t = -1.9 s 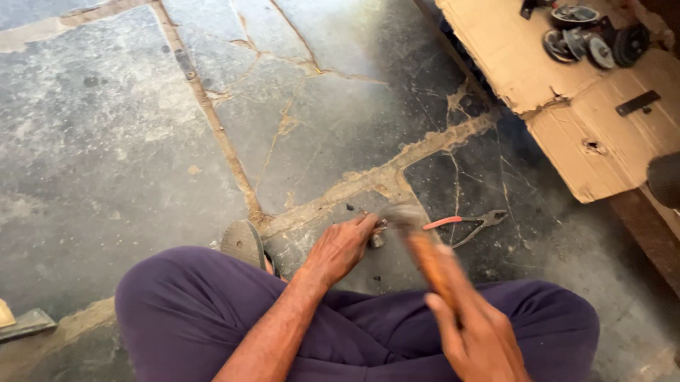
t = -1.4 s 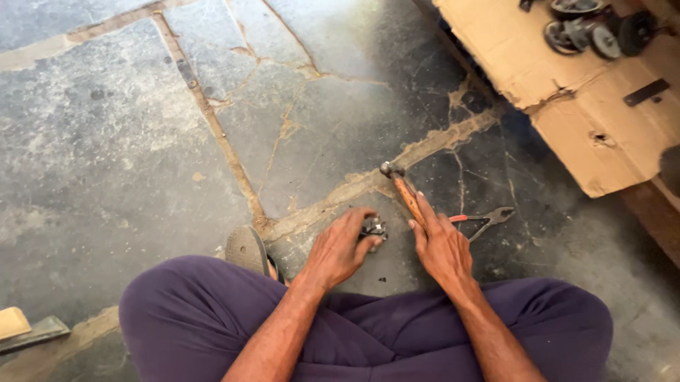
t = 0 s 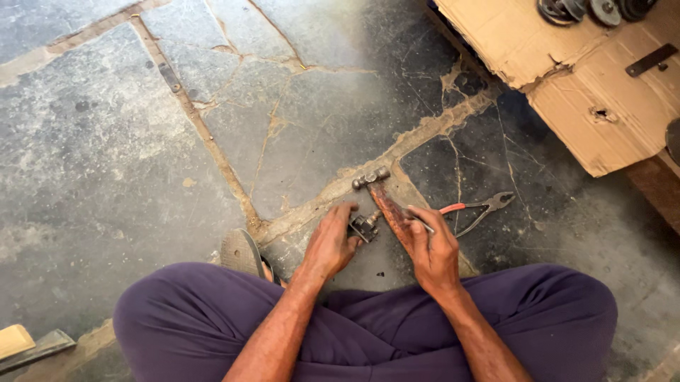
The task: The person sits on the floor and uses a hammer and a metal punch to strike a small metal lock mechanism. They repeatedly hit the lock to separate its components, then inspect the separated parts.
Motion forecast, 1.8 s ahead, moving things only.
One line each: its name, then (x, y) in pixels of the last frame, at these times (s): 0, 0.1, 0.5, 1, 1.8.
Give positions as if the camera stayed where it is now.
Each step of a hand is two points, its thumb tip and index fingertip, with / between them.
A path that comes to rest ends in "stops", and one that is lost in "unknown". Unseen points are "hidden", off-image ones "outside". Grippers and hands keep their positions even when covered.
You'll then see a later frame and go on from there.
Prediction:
thin metal punch: (422, 222) (427, 225) (341, 190) (338, 188) (341, 207)
left hand: (360, 239)/(354, 204) (358, 237)/(353, 197) (338, 203)/(345, 189) (349, 190)/(354, 186) (350, 214)/(348, 209)
right hand: (417, 221)/(413, 208) (421, 222)/(418, 211) (372, 235)/(381, 199) (369, 251)/(385, 232) (365, 247)/(382, 224)

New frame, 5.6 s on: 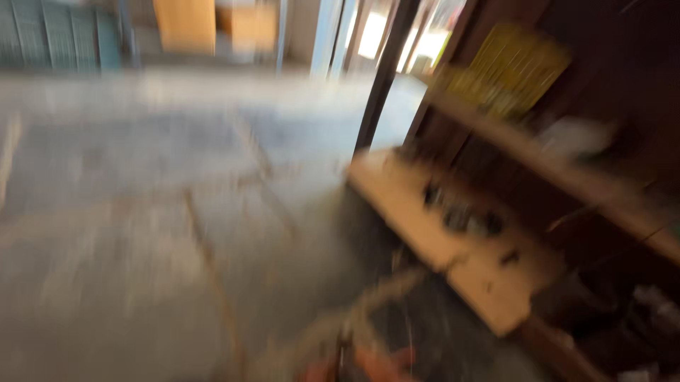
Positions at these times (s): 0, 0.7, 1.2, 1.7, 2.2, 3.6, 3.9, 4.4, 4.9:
ball-peen hammer with wooden handle: hidden (417, 351) (384, 372) (365, 355) (361, 362) stops
thin metal punch: hidden (343, 363) (340, 360) (332, 361) (376, 377) (291, 328) (303, 335) (324, 354) (328, 357)
square metal lock housing: hidden outside (338, 380) (337, 379) (350, 379) (324, 380) outside outside outside
left hand: (341, 340)/(340, 345) (340, 371)/(339, 368) (336, 371)/(334, 371) (332, 379)/(332, 366) outside/(352, 376) (309, 339)/(310, 334) (316, 342)/(317, 338) (331, 362)/(331, 356) (332, 364)/(325, 360)
right hand: outside/(380, 342) outside/(426, 333) outside/(392, 354) (364, 367)/(371, 334) (374, 361)/(365, 367) outside/(335, 369) outside/(336, 377) outside/(340, 378) outside/(359, 366)

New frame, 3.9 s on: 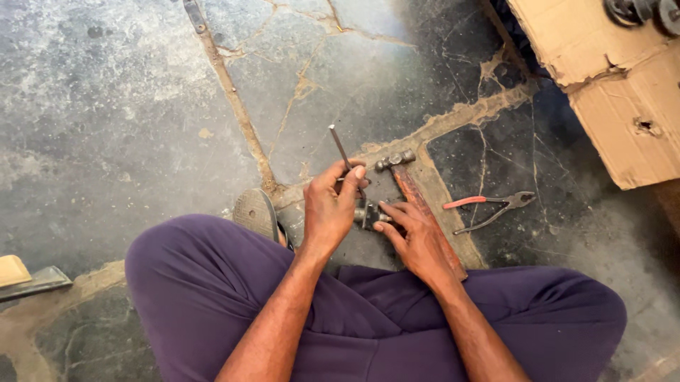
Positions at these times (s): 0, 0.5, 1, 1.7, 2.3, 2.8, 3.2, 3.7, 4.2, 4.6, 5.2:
thin metal punch: (344, 157) (371, 181) (376, 184) stops
square metal lock housing: (364, 214) (378, 217) (378, 218) (377, 219) (388, 209) (393, 208) (394, 207) (390, 216) (366, 175) (393, 203) (323, 179)
black lock cap with copper contacts: (376, 216) (387, 219) (388, 219) (386, 220) (403, 211) (406, 211) (410, 210) (406, 220) (472, 206) (440, 206) (434, 205)
short silver metal pin: hidden hidden hidden hidden hidden hidden hidden hidden (457, 206) (425, 211) (421, 203)
left hand: (361, 169)/(362, 163) (378, 192)/(378, 185) (379, 194)/(371, 188) (375, 239)/(378, 198) (387, 230)/(401, 189) (390, 229)/(405, 187) (415, 238)/(404, 176) (405, 242)/(403, 192) (378, 200)/(368, 154) (385, 229)/(390, 159) (309, 161)/(323, 151)
right hand: (379, 227)/(383, 204) (387, 226)/(387, 206) (407, 222)/(413, 198) (391, 226)/(392, 207) (394, 220)/(400, 197) (399, 221)/(413, 197) (414, 214)/(406, 201) (407, 216)/(394, 210) (483, 197)/(457, 198) (458, 205)/(430, 203) (463, 201)/(419, 196)

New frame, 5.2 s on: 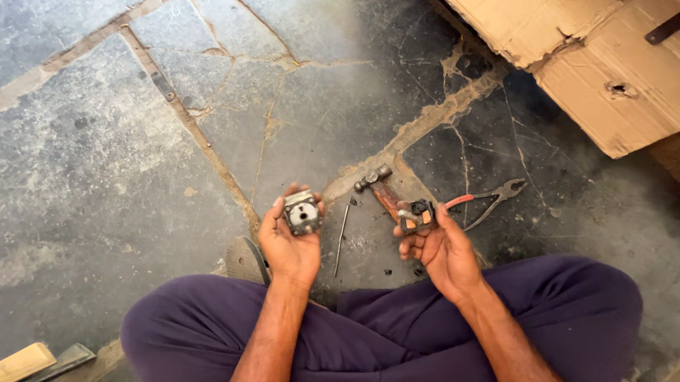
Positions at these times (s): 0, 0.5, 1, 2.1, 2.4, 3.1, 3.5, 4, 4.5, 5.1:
square metal lock housing: (302, 213) (362, 237) (352, 227) (360, 238) (363, 247) (362, 244) (367, 254) (375, 260) (372, 238) (370, 234)
black lock cap with copper contacts: (418, 215) (437, 196) (440, 210) (392, 236) (394, 239) (393, 237) (378, 226) (369, 212) stops
short silver metal pin: (405, 215) (409, 209) (406, 206) (393, 238) (394, 241) (374, 227) (364, 220) (358, 217) stops
left hand: (285, 200)/(299, 185) (373, 238)/(364, 222) (328, 197)/(356, 204) (384, 226)/(384, 223) (384, 232)/(387, 227) (379, 224)/(377, 226) (371, 225)/(374, 228) (376, 256)/(370, 237) (362, 220)/(380, 213) (358, 215)/(376, 206)
right hand: (444, 206)/(402, 209) (448, 198)/(405, 200) (437, 202)/(411, 208) (420, 213)/(389, 232) (418, 219)/(392, 226) (390, 232)/(387, 208) (402, 226)/(394, 212) (387, 235)/(384, 224) (386, 237)/(386, 212) (385, 236)/(395, 211)

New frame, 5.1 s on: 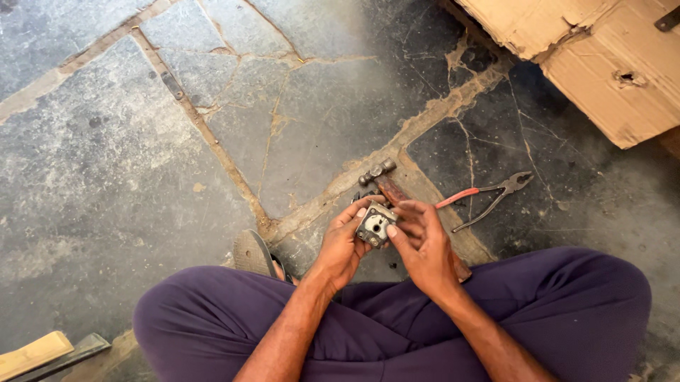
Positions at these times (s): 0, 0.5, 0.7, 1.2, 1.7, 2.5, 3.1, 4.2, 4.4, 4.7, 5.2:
square metal lock housing: (375, 226) (372, 228) (379, 244) (385, 250) (392, 250) stops
black lock cap with copper contacts: (367, 195) (367, 195) (367, 195) (376, 208) (384, 219) (370, 227) (373, 222) (363, 209) (383, 202) (386, 209) (386, 212)
short silver metal pin: (364, 211) (364, 211) (364, 211) (377, 215) (391, 220) (384, 229) (381, 226) (389, 216) hidden hidden hidden
left hand: (364, 208)/(381, 200) (363, 213)/(378, 206) (373, 232)/(378, 223) (368, 221)/(387, 193) (380, 208)/(376, 211) (367, 197)/(388, 208) (367, 197)/(386, 208) (367, 195)/(378, 190) (402, 213)/(383, 187) (411, 223)/(392, 190) (411, 226)/(393, 193)
right hand: (390, 228)/(400, 204) (397, 222)/(403, 203) (377, 256)/(385, 229) (378, 276)/(386, 229) (387, 229)/(398, 213) (388, 238)/(390, 222) (388, 234)/(389, 219) (397, 226)/(400, 210) (405, 219)/(408, 209) (412, 220)/(417, 210) (412, 222)/(411, 211)

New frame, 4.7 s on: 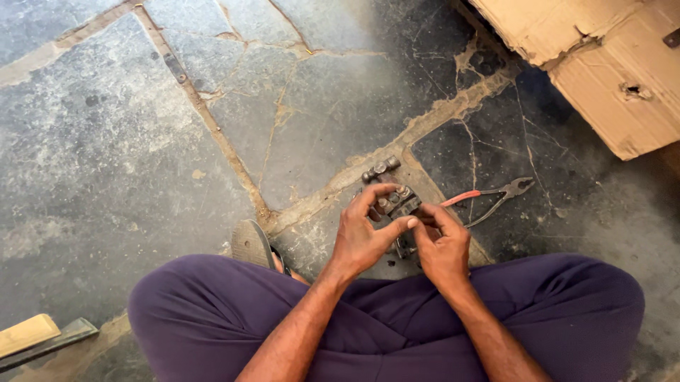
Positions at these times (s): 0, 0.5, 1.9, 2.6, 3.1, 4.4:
black lock cap with copper contacts: (399, 204) (402, 206) (395, 212) (397, 227) (395, 228) (388, 215)
left hand: (414, 221)/(396, 187) (413, 225)/(397, 190) (378, 192)/(393, 214) (391, 198)/(398, 239) (387, 196)/(388, 239) (379, 190)/(396, 212)
right hand: (413, 219)/(418, 209) (413, 221)/(413, 209) (399, 220)/(409, 211) (421, 205)/(422, 216) (425, 204)/(424, 215) (402, 223)/(406, 206)

